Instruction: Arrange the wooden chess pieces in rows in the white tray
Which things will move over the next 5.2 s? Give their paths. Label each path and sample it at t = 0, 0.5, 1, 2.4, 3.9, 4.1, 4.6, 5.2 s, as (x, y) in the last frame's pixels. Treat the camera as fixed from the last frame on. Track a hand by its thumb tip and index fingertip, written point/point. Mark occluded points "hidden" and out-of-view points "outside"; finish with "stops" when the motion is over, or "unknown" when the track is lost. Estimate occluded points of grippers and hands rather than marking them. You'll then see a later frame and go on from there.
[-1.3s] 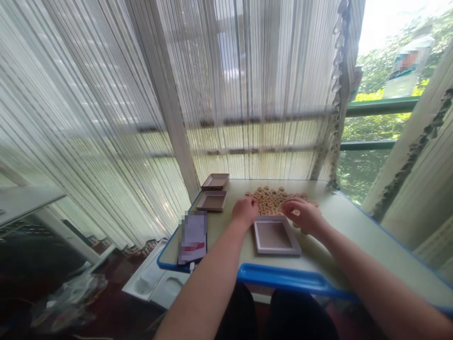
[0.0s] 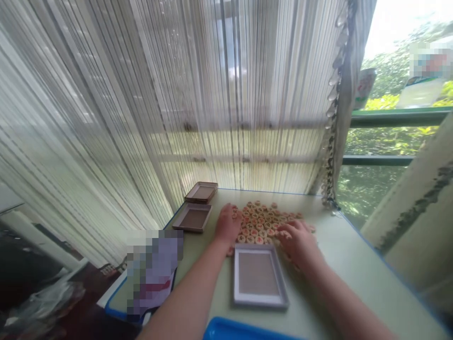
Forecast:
left hand: (240, 214)/(238, 209) (226, 214)/(231, 209) (228, 213)/(232, 211) (237, 211)/(240, 209) (237, 209)/(246, 216) (238, 210)/(248, 217) (254, 213)/(255, 219) (260, 220)/(270, 224)
right hand: (280, 234)/(278, 232) (295, 229)/(299, 224) (296, 226)/(297, 225) (299, 225)/(312, 210) (281, 230)/(277, 225) (275, 227)/(271, 221) stops

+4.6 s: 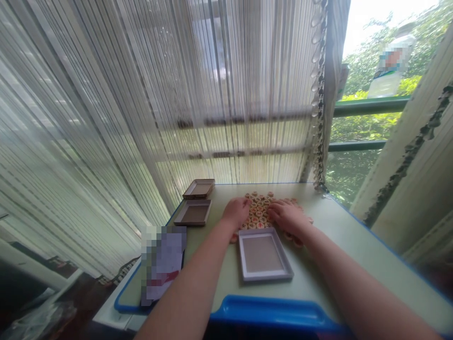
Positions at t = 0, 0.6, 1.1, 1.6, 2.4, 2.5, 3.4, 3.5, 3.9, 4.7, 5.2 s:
left hand: (252, 199)/(253, 205) (258, 206)/(267, 209) (257, 206)/(264, 209) (257, 207)/(264, 208) (253, 206)/(259, 205) (253, 206)/(259, 205) (256, 208)/(261, 208) (256, 208)/(261, 207) (257, 208)/(262, 206) (258, 197)/(256, 196) (252, 213)/(249, 213)
right hand: (270, 209)/(267, 210) (270, 208)/(268, 209) (269, 210)/(267, 208) (273, 206)/(270, 208) (273, 206)/(272, 205) (272, 207)/(272, 207) (272, 209)/(271, 207) (272, 210)/(271, 210) (272, 209)/(271, 209) (272, 209)/(272, 204) (277, 216)/(276, 210)

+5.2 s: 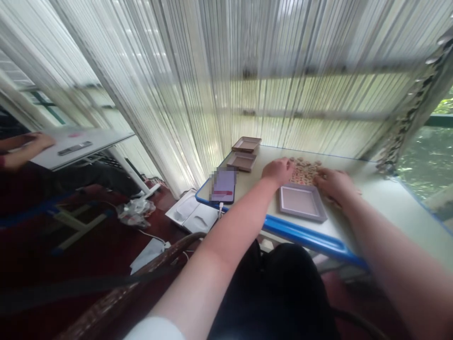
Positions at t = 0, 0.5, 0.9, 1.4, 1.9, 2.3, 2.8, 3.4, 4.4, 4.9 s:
round wooden chess piece: hidden hidden hidden (296, 180) (294, 188) (292, 186) (297, 189) (304, 189) (308, 190) (309, 190)
white square tray: (302, 202) (302, 202) (302, 202) (302, 202) (302, 202) (302, 202) (302, 202) (296, 200) (289, 199) (287, 197)
left hand: (295, 164)/(290, 166) (298, 178)/(295, 174) (294, 180)/(292, 177) (283, 181)/(286, 181) (285, 180)/(286, 181) (281, 178)/(285, 180) (284, 181)/(287, 183) (289, 183)/(294, 183) (284, 181)/(292, 183) (282, 181)/(290, 182)
right hand: (316, 176)/(316, 173) (314, 176)/(314, 177) (316, 171)/(316, 170) (298, 182)/(300, 181) (296, 188)/(295, 188) (297, 186)/(293, 186) (294, 192)/(294, 192) (301, 191)/(301, 190) stops

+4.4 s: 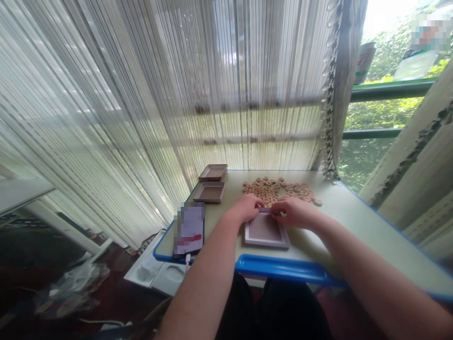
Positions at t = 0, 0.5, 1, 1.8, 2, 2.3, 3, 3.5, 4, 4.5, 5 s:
left hand: (257, 209)/(265, 208) (255, 210)/(263, 208) (255, 210)/(264, 209) (268, 188)/(274, 187) (272, 186)/(277, 183) (278, 187)/(278, 186) (280, 186)/(278, 183) (280, 187)/(281, 185) (285, 189)/(289, 181) (285, 185)/(287, 178) (284, 182)/(287, 176)
right hand: (276, 216)/(273, 216) (277, 217)/(274, 218) (278, 217)/(274, 217) (288, 191)/(285, 189) (288, 187)/(285, 187) (293, 186)/(292, 189) (296, 182)/(296, 184) (293, 188)/(292, 187) (290, 184)/(289, 181) (286, 182)/(286, 180) (286, 179)/(287, 176)

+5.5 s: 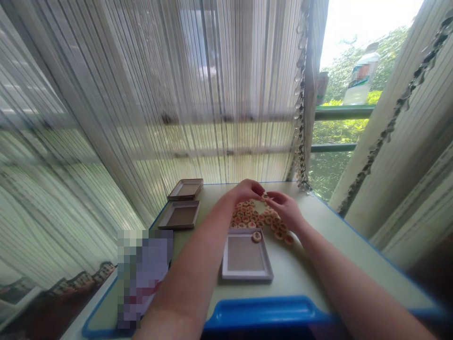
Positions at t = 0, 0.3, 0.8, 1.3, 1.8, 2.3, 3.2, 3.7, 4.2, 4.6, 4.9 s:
round wooden chess piece: (264, 195) (265, 197) (265, 196) (252, 235) (252, 244) (258, 245) stops
left hand: (262, 200)/(265, 194) (263, 199)/(265, 195) (263, 200)/(265, 196) (243, 214)/(245, 212) (242, 225)/(244, 223) stops
right hand: (265, 200)/(265, 195) (266, 199)/(266, 195) (266, 199)/(265, 195) (254, 239)/(247, 237) (252, 253)/(246, 251) (257, 255)/(254, 252) (265, 253)/(257, 250) (266, 252)/(258, 252) (263, 253)/(257, 248) (261, 248)/(253, 242) (263, 250)/(255, 243)

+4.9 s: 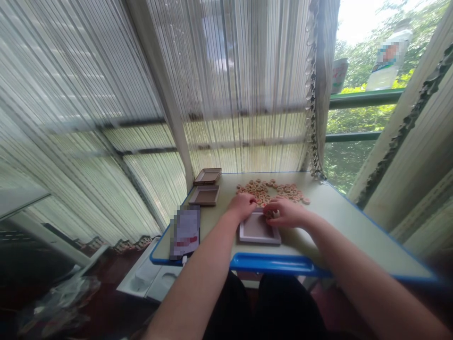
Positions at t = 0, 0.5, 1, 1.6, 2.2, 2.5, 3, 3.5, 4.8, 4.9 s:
left hand: (254, 203)/(257, 204) (255, 204)/(257, 204) (251, 201)/(255, 204) (252, 200)/(256, 201) (258, 192)/(263, 193) (256, 192)/(262, 191) (257, 192)/(262, 191) (275, 202)/(272, 204) (269, 197)/(273, 200) (265, 197)/(269, 199)
right hand: (271, 222)/(265, 217) (273, 218)/(266, 215) (277, 201)/(271, 201) (273, 207)/(272, 206) (275, 204)/(270, 202) (278, 204)/(272, 203) (278, 197)/(278, 199) (279, 199)/(277, 199) (296, 202)/(294, 200) (295, 201)/(295, 200)

